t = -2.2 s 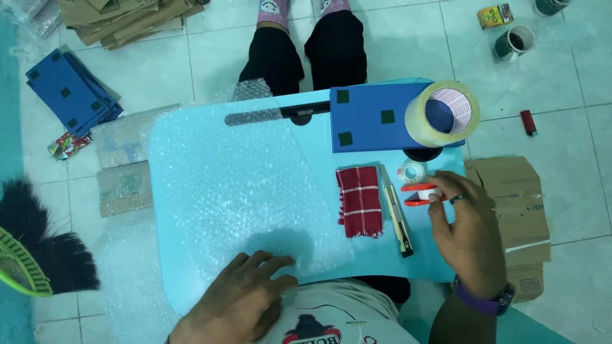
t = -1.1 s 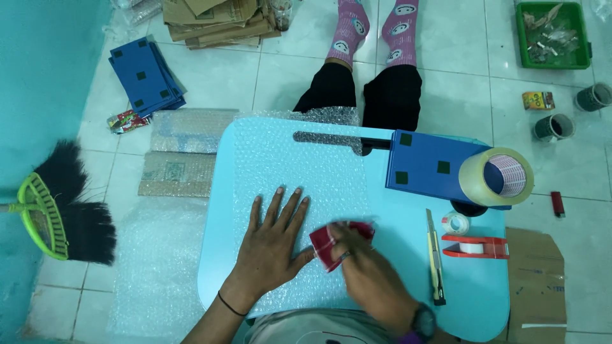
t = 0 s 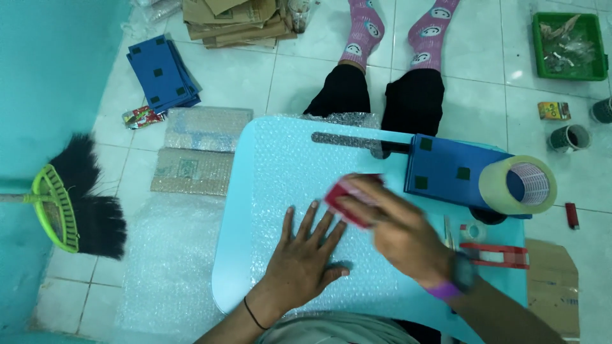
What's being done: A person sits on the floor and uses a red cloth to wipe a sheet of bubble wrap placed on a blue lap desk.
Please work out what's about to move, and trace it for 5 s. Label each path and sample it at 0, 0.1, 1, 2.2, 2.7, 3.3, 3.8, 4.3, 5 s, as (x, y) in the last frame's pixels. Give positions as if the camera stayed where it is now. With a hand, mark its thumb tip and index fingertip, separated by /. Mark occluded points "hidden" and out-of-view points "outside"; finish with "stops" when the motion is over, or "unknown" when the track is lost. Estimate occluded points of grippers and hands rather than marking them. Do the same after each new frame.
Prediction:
red checked cloth: (354, 199) (318, 200) (265, 179) (268, 195) (289, 112) (311, 119) (311, 141) (311, 173) (309, 177)
clear bubble wrap sheet: (323, 215) (317, 213) (282, 203) stops
left hand: (350, 274)/(345, 221) (352, 274)/(345, 227) (346, 276)/(342, 223) (333, 265)/(332, 225) (334, 270)/(333, 227) (335, 270)/(335, 228) (335, 270)/(334, 227) (329, 266)/(326, 230) (324, 274)/(324, 233)
right hand: (378, 218)/(350, 198) (313, 224)/(306, 199) (277, 187)/(252, 189) (279, 204)/(253, 207) (294, 130)/(278, 106) (328, 129)/(303, 118) (330, 151)/(303, 138) (337, 178)/(300, 172) (330, 180)/(297, 173)

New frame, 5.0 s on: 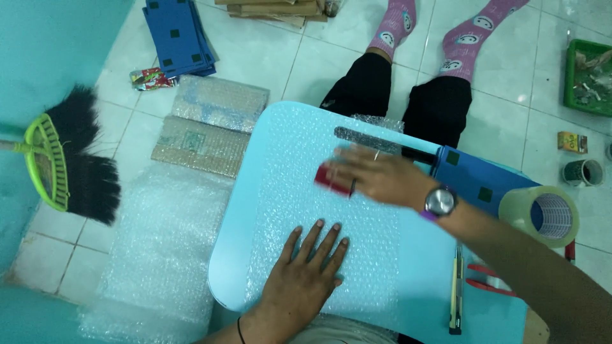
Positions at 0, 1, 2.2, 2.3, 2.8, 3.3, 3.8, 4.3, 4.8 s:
red checked cloth: (337, 178) (370, 114) (366, 156) (377, 120) (366, 198) (375, 180) (382, 121) (361, 105) (367, 174)
clear bubble wrap sheet: (329, 214) (329, 214) (329, 214) (329, 214) (329, 214) (329, 214) (329, 214) (329, 214) (367, 215)
left hand: (341, 281)/(348, 240) (319, 280)/(348, 240) (352, 297)/(356, 241) (352, 295)/(356, 241) (353, 296)/(354, 237) (353, 295)/(352, 238) (353, 294)/(354, 237) (354, 291)/(355, 236) (338, 168)/(381, 141)
right hand: (357, 184)/(328, 173) (403, 126)/(363, 114) (356, 159)/(353, 159) (378, 123)/(375, 116) (360, 198)/(353, 194) (372, 180)/(361, 175) (378, 126)/(369, 122) (367, 103)/(362, 90) (368, 182)/(364, 173)

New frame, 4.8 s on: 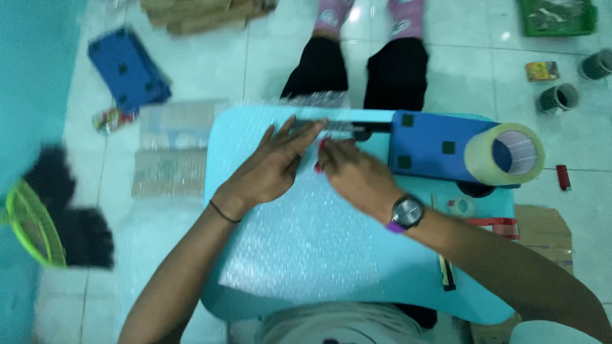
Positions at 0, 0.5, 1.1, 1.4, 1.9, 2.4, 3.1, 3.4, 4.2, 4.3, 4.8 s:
red checked cloth: (327, 156) (343, 266) (334, 160) (370, 232) (310, 159) (374, 251) (336, 206) (382, 254) (313, 229) (326, 244) (325, 231)
clear bubble wrap sheet: (298, 196) (285, 197) (287, 197) (290, 198) (288, 200) (286, 203) (285, 206) (286, 206) (287, 204) (285, 205) (290, 199)
left hand: (295, 157)/(324, 120) (327, 153)/(334, 134) (316, 138)/(321, 114) (315, 139)/(316, 109) (299, 133)/(292, 101) (295, 134)/(283, 100) (292, 130)/(274, 97) (289, 130)/(271, 98) (278, 133)/(268, 104) (277, 134)/(267, 105) (277, 129)/(264, 100)
right hand: (330, 163)/(324, 155) (339, 285)/(334, 279) (333, 174)/(317, 159) (380, 260)/(354, 232) (322, 171)/(297, 154) (381, 279)/(357, 255) (348, 224)/(320, 204) (388, 280)/(370, 255) (321, 253)/(298, 231) (337, 265)/(310, 247) (331, 253)/(311, 226)

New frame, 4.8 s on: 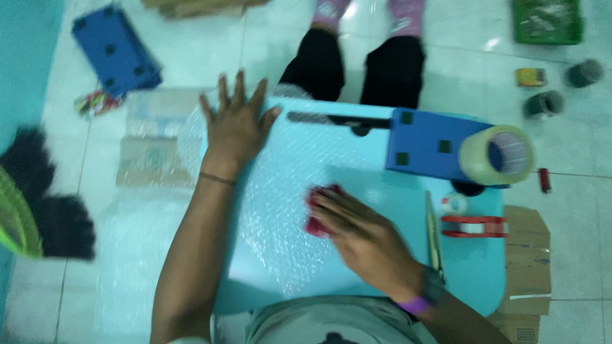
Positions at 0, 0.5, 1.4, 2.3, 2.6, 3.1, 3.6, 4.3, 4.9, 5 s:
red checked cloth: (325, 210) (317, 207) (307, 224) (278, 212) (338, 259) (265, 214) (344, 282) (370, 228) (368, 190) (384, 205)
clear bubble wrap sheet: (287, 182) (296, 175) (296, 180) (298, 161) (299, 166) (295, 165) (292, 168) (279, 178) (272, 175) (273, 175)
left hand: (279, 108)/(266, 79) (285, 98)/(250, 67) (275, 99)/(239, 71) (264, 135)/(255, 98) (263, 139)/(252, 102) (253, 138)/(247, 108) (253, 150)/(244, 115) (283, 186)/(271, 145) (285, 197)/(276, 153) (284, 198)/(277, 155)
right hand: (329, 233)/(311, 204) (323, 231)/(298, 207) (313, 249)/(290, 226) (281, 239)/(259, 216) (344, 293)/(323, 272) (270, 242)/(247, 221) (364, 302)/(337, 278) (384, 259)/(362, 238) (378, 214)/(357, 200) (394, 230)/(373, 211)

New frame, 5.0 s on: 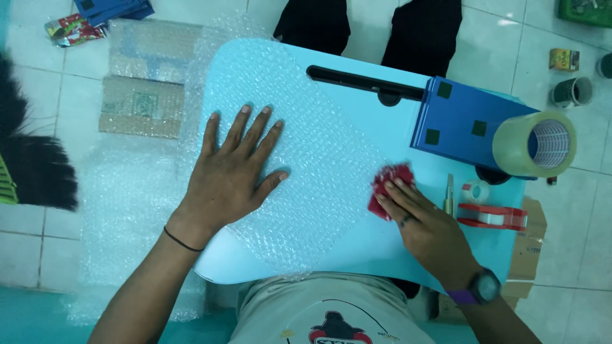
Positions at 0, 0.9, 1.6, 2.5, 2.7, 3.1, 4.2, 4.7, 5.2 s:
red checked cloth: (392, 190) (371, 196) (418, 258) (414, 268) (402, 261) (402, 260) (422, 188) (402, 194) (444, 208)
clear bubble wrap sheet: (275, 148) (277, 165) (296, 179) outside outside (282, 14) (355, 157) (341, 156) (331, 168)
left hand: (286, 176)/(282, 124) (302, 177)/(301, 118) (345, 264)/(356, 217) unknown
right hand: (399, 217)/(380, 195) (374, 230)/(361, 199) (440, 279)/(420, 242) (422, 289)/(422, 254) (417, 279)/(408, 248) (421, 274)/(415, 243) (418, 214)/(424, 175) (400, 224)/(390, 190) (448, 237)/(442, 200)

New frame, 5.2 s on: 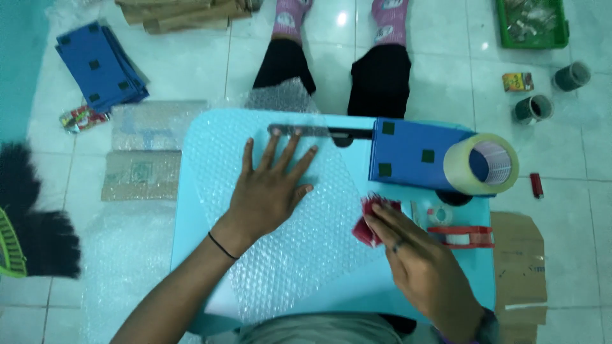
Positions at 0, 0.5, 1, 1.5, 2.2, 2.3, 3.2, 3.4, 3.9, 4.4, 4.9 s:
red checked cloth: (376, 221) (344, 214) (402, 272) (415, 271) (391, 257) (390, 258) (377, 238) (342, 243) (328, 193) (370, 213) (345, 173)
clear bubble wrap sheet: (279, 199) (274, 199) (285, 203) (262, 173) (144, 52) (182, 60) (260, 208) (242, 214) (243, 213) (244, 207) (248, 215)
left hand: (311, 188)/(315, 147) (310, 182)/(317, 149) (331, 275)/(336, 210) (291, 240)/(305, 224) (35, 91)/(48, 85) (83, 125)/(76, 114) (184, 166)/(145, 117) (231, 203)/(219, 163) (297, 208)/(313, 179) (296, 206)/(306, 176) (301, 210)/(306, 177)
right hand: (385, 247)/(370, 214) (356, 241)/(333, 214) (422, 292)/(407, 254) (423, 283)/(411, 256) (405, 272)/(397, 243) (404, 270)/(393, 244) (391, 250)/(379, 227) (358, 257)/(345, 235) (324, 215)/(313, 197) (377, 231)/(365, 210) (347, 187)/(337, 170)

